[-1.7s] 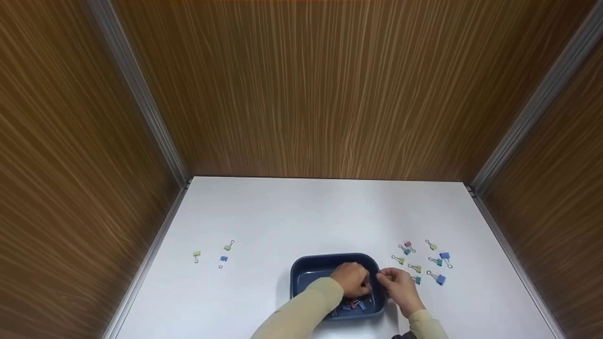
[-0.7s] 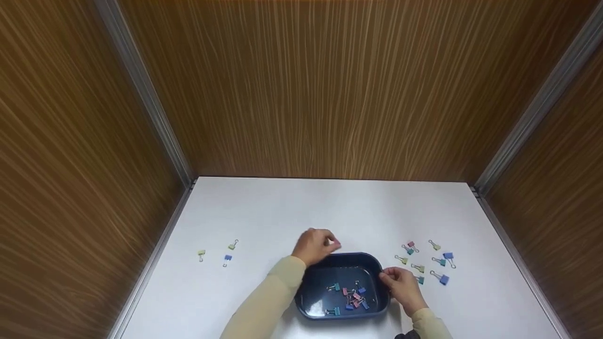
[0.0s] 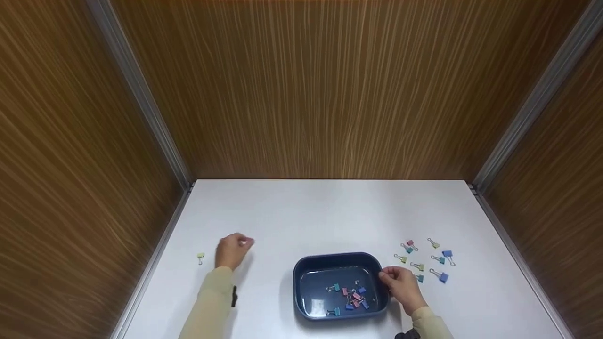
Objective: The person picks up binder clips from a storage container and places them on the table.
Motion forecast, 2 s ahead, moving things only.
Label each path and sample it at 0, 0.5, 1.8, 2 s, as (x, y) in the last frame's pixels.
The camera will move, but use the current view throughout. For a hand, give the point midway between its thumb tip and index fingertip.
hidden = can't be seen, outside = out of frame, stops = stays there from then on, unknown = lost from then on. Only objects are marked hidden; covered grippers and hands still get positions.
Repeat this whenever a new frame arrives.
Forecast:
pink binder clip: hidden (185, 261) (179, 276) (178, 278)

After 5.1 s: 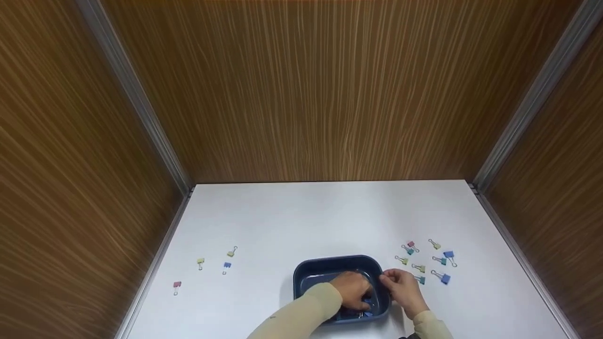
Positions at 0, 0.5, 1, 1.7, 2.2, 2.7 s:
blue binder clip: hidden hidden hidden (364, 277) (313, 245) (267, 257)
left hand: (373, 301) (377, 299) (373, 298) (367, 276) (319, 244) (276, 253)

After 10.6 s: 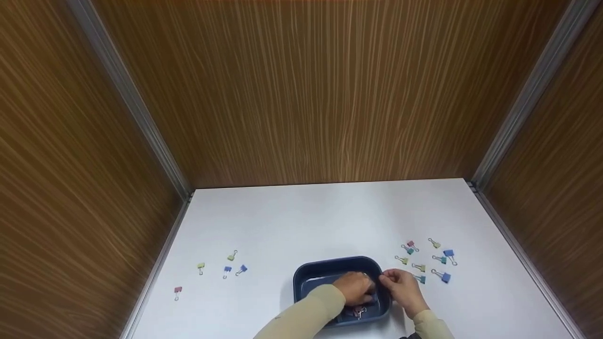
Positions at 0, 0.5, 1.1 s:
blue binder clip: hidden (373, 288) (310, 253)
left hand: (375, 296) (378, 285) (323, 252)

